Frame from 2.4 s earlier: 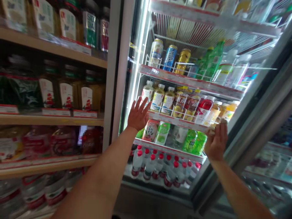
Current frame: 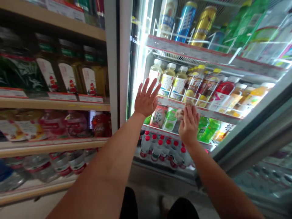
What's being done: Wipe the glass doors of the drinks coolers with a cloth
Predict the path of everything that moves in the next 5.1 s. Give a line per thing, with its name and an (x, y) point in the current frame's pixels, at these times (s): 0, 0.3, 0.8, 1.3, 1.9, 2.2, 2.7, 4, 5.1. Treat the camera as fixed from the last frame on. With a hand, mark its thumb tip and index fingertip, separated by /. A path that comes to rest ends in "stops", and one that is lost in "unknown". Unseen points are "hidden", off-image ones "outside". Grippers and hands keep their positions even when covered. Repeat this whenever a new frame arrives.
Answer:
crumpled beige cloth: (184, 111) (174, 114) (175, 109) (173, 114) (162, 122) (164, 120) (159, 128) (159, 124) (204, 116)
right hand: (181, 123)/(182, 112) (175, 124)/(171, 114) (175, 120)/(173, 109) (172, 125)/(169, 114) (168, 125)/(161, 116) (170, 126)/(163, 117) (168, 130)/(158, 122) (169, 126)/(160, 118) (200, 126)/(202, 115)

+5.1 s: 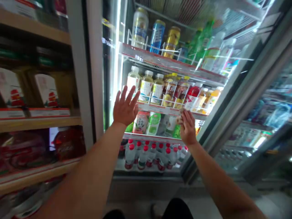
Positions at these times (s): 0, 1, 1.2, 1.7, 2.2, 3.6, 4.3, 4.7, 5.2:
crumpled beige cloth: (182, 117) (202, 123) (195, 136) (163, 137) (166, 130) (152, 137) (155, 118) (155, 111) (165, 88)
left hand: (137, 105)/(141, 91) (138, 105)/(138, 90) (137, 105)/(139, 91) (138, 105)/(139, 91) (178, 149)/(179, 134) (154, 142)/(154, 132) (161, 131)/(162, 121) (161, 123)/(162, 112) (169, 101)/(172, 88)
right hand: (180, 126)/(180, 117) (200, 128)/(207, 120) (194, 137)/(202, 130) (165, 143)/(167, 133) unknown

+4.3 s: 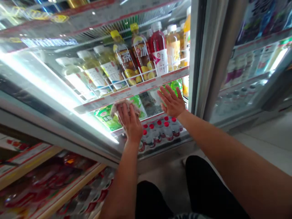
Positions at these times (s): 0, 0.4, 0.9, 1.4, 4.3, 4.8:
crumpled beige cloth: (122, 109) (114, 103) (92, 70) (101, 49) (37, 58) (111, 92)
left hand: (137, 117)/(133, 106) (130, 111)/(124, 98) (113, 84)/(104, 63) (115, 77)/(119, 56) (83, 63)/(79, 37) (122, 100)/(125, 87)

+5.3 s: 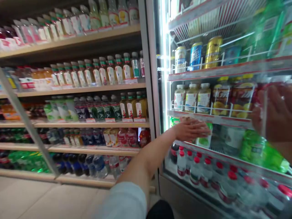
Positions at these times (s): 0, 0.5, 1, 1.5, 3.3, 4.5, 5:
crumpled beige cloth: (192, 123) (186, 115) (180, 107) (192, 116) (216, 112) (260, 131) outside
left hand: (196, 131)/(207, 129) (189, 124)/(198, 119) (189, 119)/(197, 110) (199, 124)/(211, 117) (229, 119)/(245, 108) unknown
right hand: (255, 109)/(261, 89) (254, 108)/(260, 90) (254, 108)/(260, 90) (256, 108)/(260, 90) (254, 103)/(252, 88) (279, 140)/(269, 135) outside

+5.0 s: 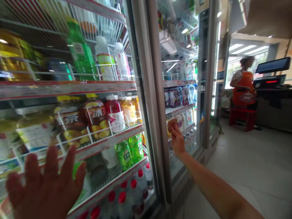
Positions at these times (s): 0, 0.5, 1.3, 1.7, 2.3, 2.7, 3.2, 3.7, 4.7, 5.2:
crumpled beige cloth: (172, 125) (131, 134) (120, 128) (125, 117) (118, 156) (117, 153) (114, 165) (95, 170) (66, 208) (37, 191)
right hand: (174, 129)/(170, 124) (127, 148)/(126, 133) (121, 148)/(117, 135) (125, 141)/(122, 127) (126, 165)/(118, 156) (124, 165)/(115, 156) (126, 174)/(113, 169) (105, 186)/(90, 178) (84, 212)/(59, 213) (52, 204)/(28, 194)

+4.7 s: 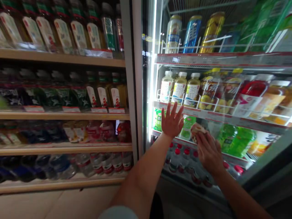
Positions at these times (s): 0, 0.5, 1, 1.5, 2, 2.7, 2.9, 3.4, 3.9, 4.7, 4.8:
crumpled beige cloth: (198, 132) (198, 115) (188, 116) (194, 109) (233, 110) (235, 131) (221, 129) (215, 129) (222, 115) (195, 134) (217, 120)
left hand: (182, 118)/(182, 107) (183, 119)/(183, 107) (168, 110)/(170, 98) (165, 107)/(166, 95) (163, 106)/(165, 95) (174, 81)/(171, 66) (197, 69)/(202, 48) (200, 73)/(206, 52) (199, 73)/(205, 53) (199, 74)/(204, 51) (199, 74)/(205, 50)
right hand: (201, 142)/(200, 132) (199, 125)/(199, 113) (193, 128)/(187, 119) (193, 127)/(190, 116) (223, 130)/(226, 118) (230, 144)/(231, 133) (227, 143)/(226, 132) (215, 143)/(215, 133) (213, 132)/(217, 120) (203, 145)/(196, 136) (216, 138)/(214, 127)

